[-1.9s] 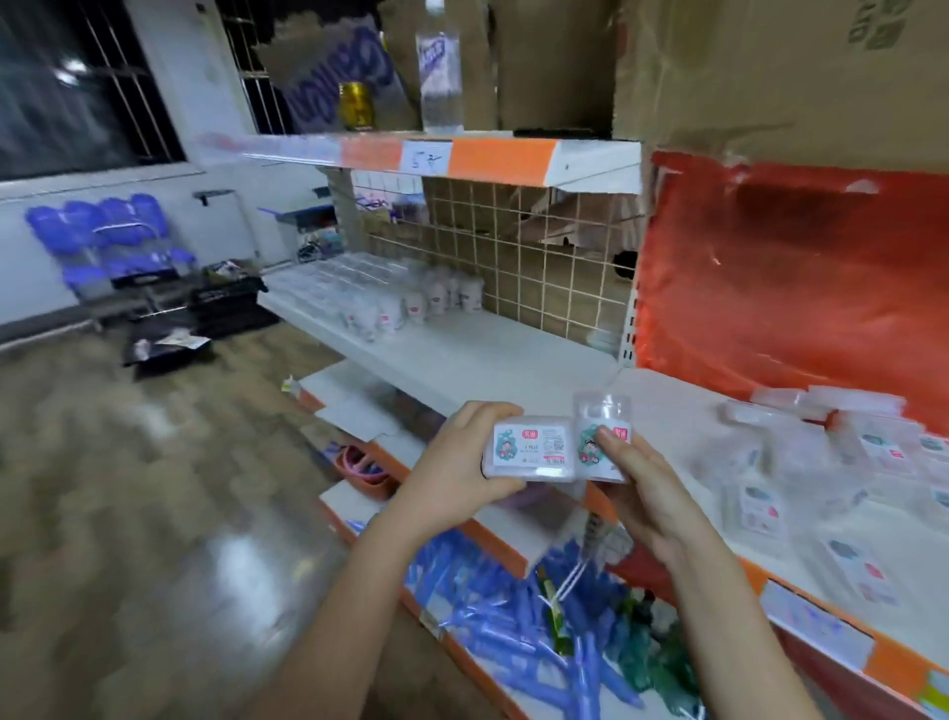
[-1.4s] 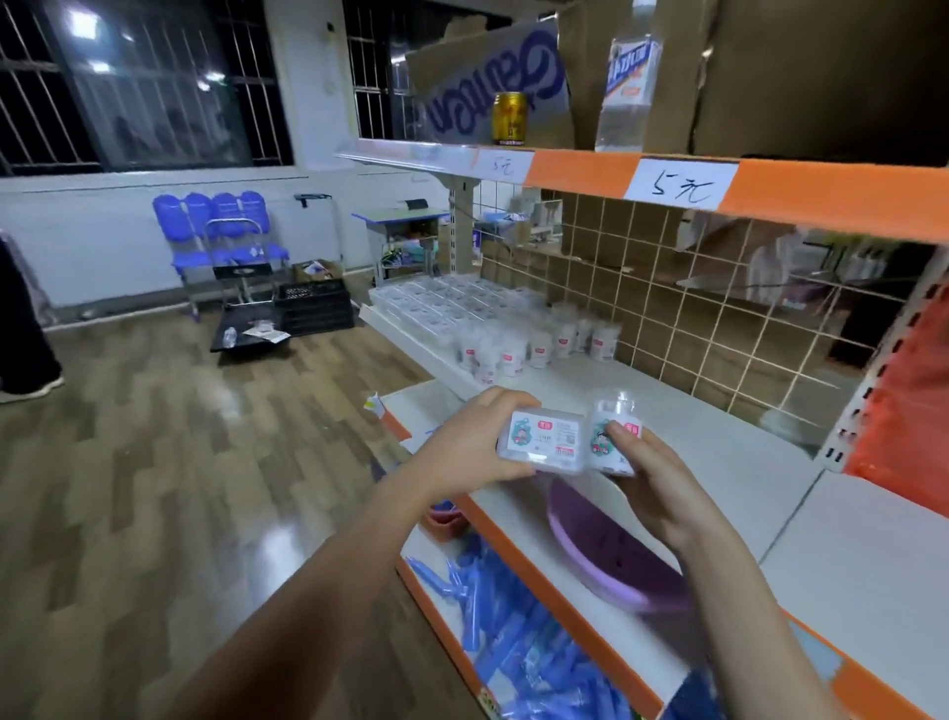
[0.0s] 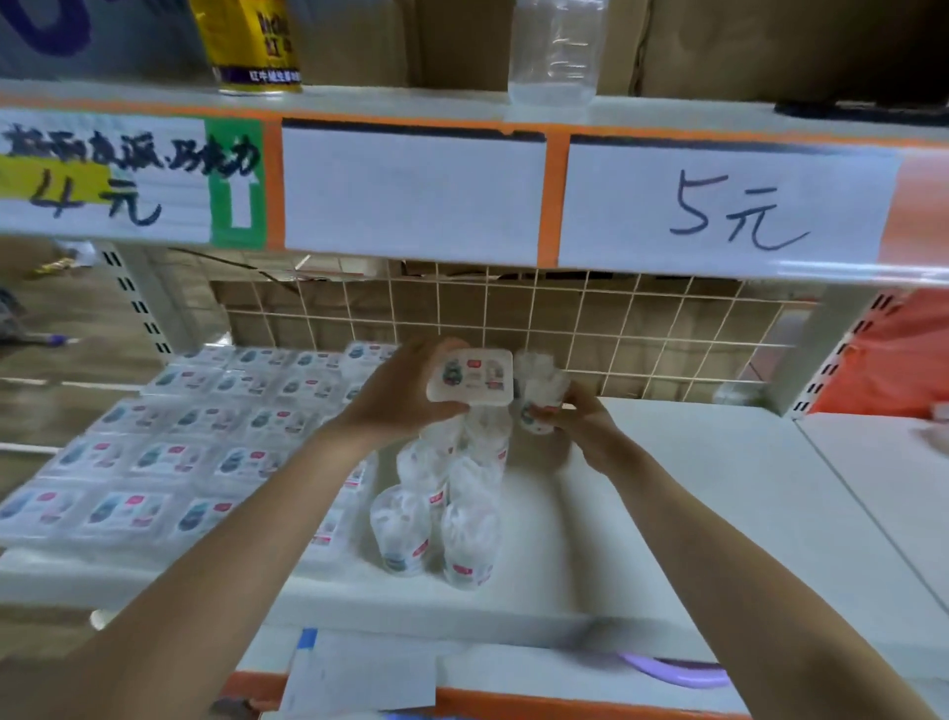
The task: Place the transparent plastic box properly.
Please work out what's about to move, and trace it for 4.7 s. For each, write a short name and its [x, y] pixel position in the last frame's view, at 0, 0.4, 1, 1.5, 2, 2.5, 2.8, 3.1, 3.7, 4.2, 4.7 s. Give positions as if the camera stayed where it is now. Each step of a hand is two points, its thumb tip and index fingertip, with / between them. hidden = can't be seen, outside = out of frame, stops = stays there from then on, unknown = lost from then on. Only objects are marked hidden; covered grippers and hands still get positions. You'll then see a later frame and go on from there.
transparent rectangular plastic box: [472, 377] [457, 368] [425, 360] [324, 332] [317, 353] [325, 354] [316, 355] [316, 355] hidden hidden hidden
left hand: [465, 408]/[466, 345] [450, 398]/[448, 336] [420, 389]/[412, 327] [311, 358]/[312, 306] [300, 372]/[302, 328] [314, 368]/[317, 335] [425, 359]/[438, 332] [611, 405]/[620, 379] outside outside outside
right hand: [521, 417]/[537, 391] [517, 428]/[541, 400] [554, 416]/[562, 382] [453, 344]/[459, 329] [405, 357]/[408, 353] [411, 356]/[413, 350] [470, 363]/[470, 355] [638, 416]/[645, 388] outside outside outside

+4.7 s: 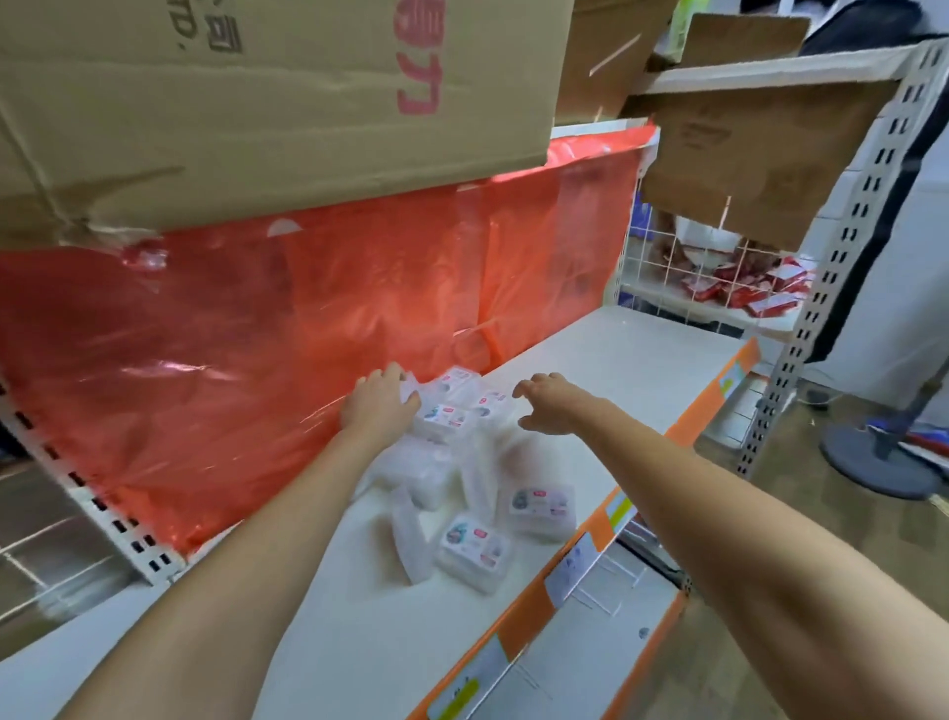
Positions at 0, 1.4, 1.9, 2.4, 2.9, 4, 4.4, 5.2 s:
transparent rectangular plastic box: [442, 422] [425, 425] [480, 428] [504, 413] [501, 433] [475, 441] [400, 527] hidden
transparent rectangular plastic box: [494, 407] [507, 401] [529, 381] [554, 372] [549, 382] [534, 399] [466, 443] hidden
left hand: [412, 391]/[399, 381] [438, 458]/[409, 403] [505, 465]/[466, 415] [545, 417]/[464, 409] [491, 437]/[477, 413] [510, 470]/[460, 437] [423, 586]/[360, 526] unknown
right hand: [521, 416]/[514, 386] [521, 418]/[514, 374] [546, 405]/[542, 351] [566, 400]/[572, 341] [561, 412]/[562, 352] [548, 429]/[541, 366] [490, 475]/[469, 410] unknown

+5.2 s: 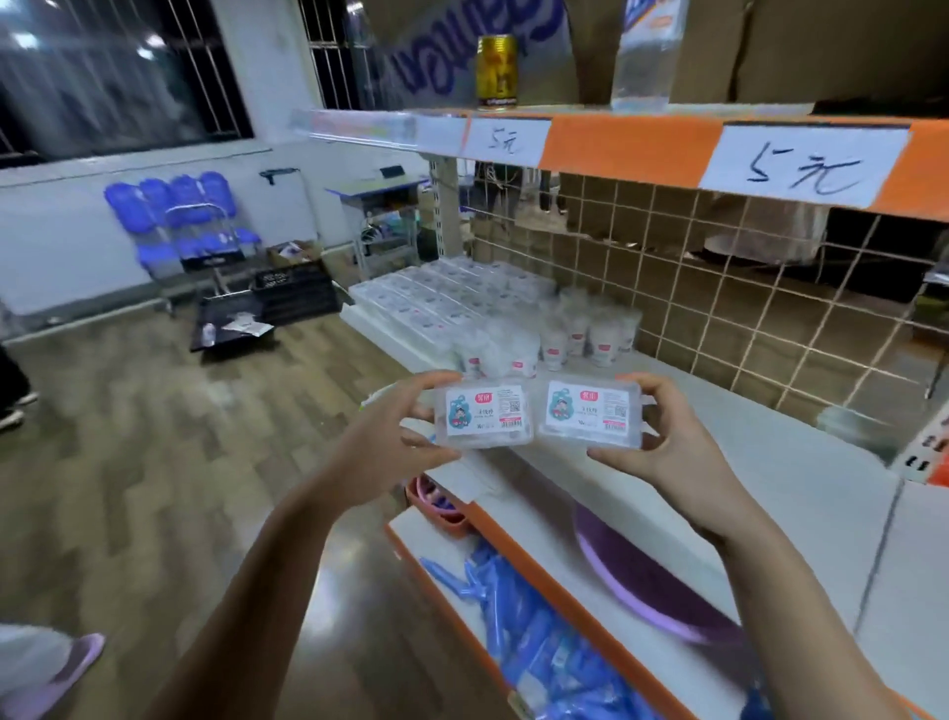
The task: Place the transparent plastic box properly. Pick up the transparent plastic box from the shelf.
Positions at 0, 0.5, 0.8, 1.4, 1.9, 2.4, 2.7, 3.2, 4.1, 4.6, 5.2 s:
transparent rectangular plastic box: [485, 414] [419, 298] [405, 286] [378, 268] [425, 252] [458, 252] [466, 257] [469, 258] [460, 253] stops
transparent rectangular plastic box: [590, 411] [490, 293] [459, 280] [418, 259] [447, 253] [463, 244] [467, 247] [473, 250] [477, 261] stops
left hand: [456, 457]/[460, 378] [399, 328]/[401, 272] [385, 309]/[387, 260] [351, 279]/[364, 251] [402, 262]/[418, 235] [436, 258]/[454, 238] [446, 261]/[458, 249] [450, 252]/[457, 247] [451, 243]/[456, 246] [482, 259]/[500, 260] [484, 302]/[503, 305]
right hand: [590, 453]/[613, 387] [486, 313]/[503, 271] [457, 297]/[467, 257] [410, 274]/[430, 245] [441, 268]/[459, 243] [456, 254]/[479, 233] [461, 255]/[486, 236] [467, 257]/[492, 238] [472, 264]/[501, 250] [498, 270]/[514, 266] [493, 340]/[521, 331]

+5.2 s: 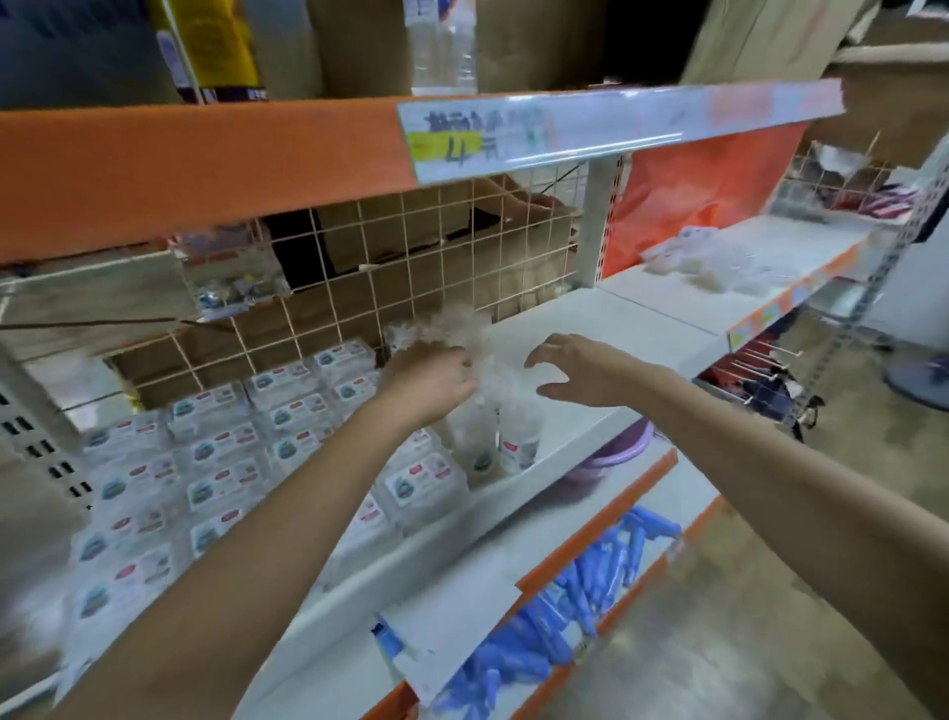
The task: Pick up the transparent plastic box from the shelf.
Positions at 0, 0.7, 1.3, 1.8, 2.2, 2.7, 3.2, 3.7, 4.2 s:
left hand: [472, 371]/[466, 364] [479, 438]/[470, 396] [489, 433]/[478, 391] [484, 430]/[471, 394] [483, 428]/[476, 392] [528, 356]/[518, 344] [700, 331]/[690, 315] [818, 290]/[798, 285] [780, 238]/[760, 230]
right hand: [534, 385]/[525, 360] [535, 427]/[507, 397] [538, 428]/[512, 390] [529, 423]/[507, 382] [537, 414]/[506, 389] [569, 362]/[553, 339] [710, 343]/[705, 321] [862, 309]/[861, 294] [807, 259]/[804, 246]

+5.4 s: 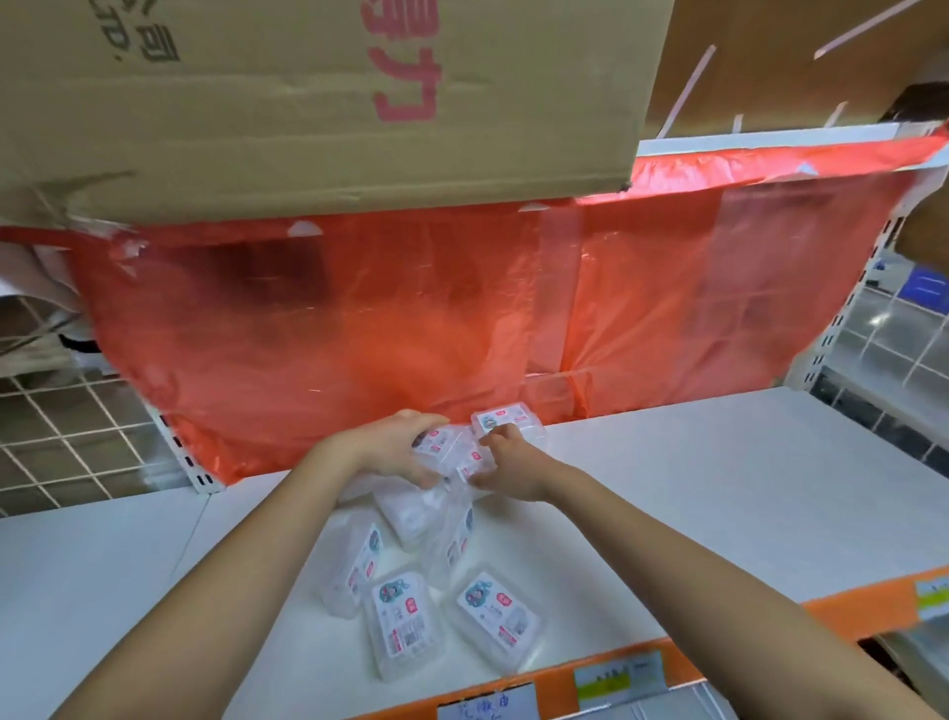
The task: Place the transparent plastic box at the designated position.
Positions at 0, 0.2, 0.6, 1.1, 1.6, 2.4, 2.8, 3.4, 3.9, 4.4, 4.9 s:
transparent rectangular plastic box: [442, 447] [443, 452] [443, 453] [448, 449] [454, 472] [447, 526] [293, 610] hidden hidden hidden outside
transparent rectangular plastic box: [476, 465] [479, 464] [481, 463] [504, 459] [544, 456] [545, 488] [416, 539] outside outside outside outside
left hand: [434, 483]/[446, 416] [436, 480]/[443, 421] [436, 482]/[441, 428] [451, 478]/[437, 417] [463, 500]/[442, 438] [460, 574]/[417, 489] [313, 670]/[254, 594] unknown
right hand: [469, 474]/[484, 438] [466, 475]/[481, 446] [447, 485]/[479, 439] [503, 494]/[502, 429] [558, 493]/[536, 421] [571, 523]/[527, 453] [447, 572]/[406, 496] outside outside outside outside

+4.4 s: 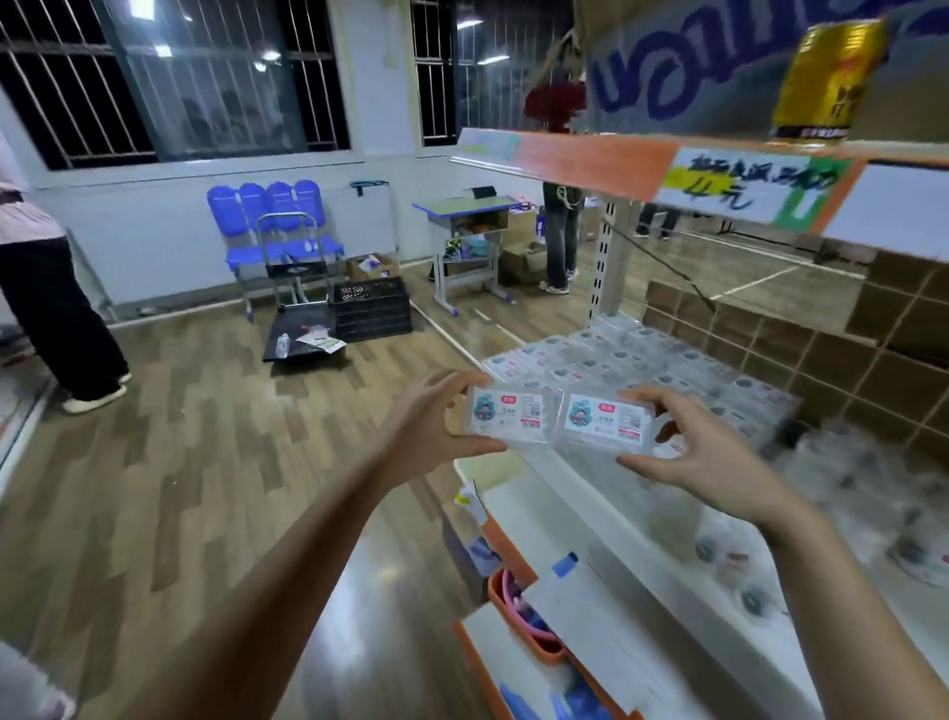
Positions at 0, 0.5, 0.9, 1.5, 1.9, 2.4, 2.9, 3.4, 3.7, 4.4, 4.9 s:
transparent rectangular plastic box: [510, 414] [472, 307] [521, 303] [585, 319] [594, 328] [595, 330] [593, 328] [593, 328] [593, 328] hidden hidden
transparent rectangular plastic box: [605, 423] [522, 322] [571, 326] [606, 343] [609, 340] [622, 340] [621, 340] [618, 341] [616, 342] hidden hidden
left hand: [506, 446]/[490, 384] [461, 323]/[469, 285] [511, 315]/[524, 284] [575, 327]/[592, 304] [583, 334]/[603, 309] [579, 336]/[599, 308] [581, 327]/[597, 307] [622, 340]/[648, 330] [694, 425]/[728, 422] unknown
right hand: [618, 455]/[622, 393] [523, 347]/[545, 311] [569, 348]/[600, 320] [605, 362]/[645, 342] [608, 361]/[650, 341] [624, 360]/[660, 338] [625, 358]/[657, 337] [652, 376]/[679, 373] [718, 457]/[769, 459] unknown

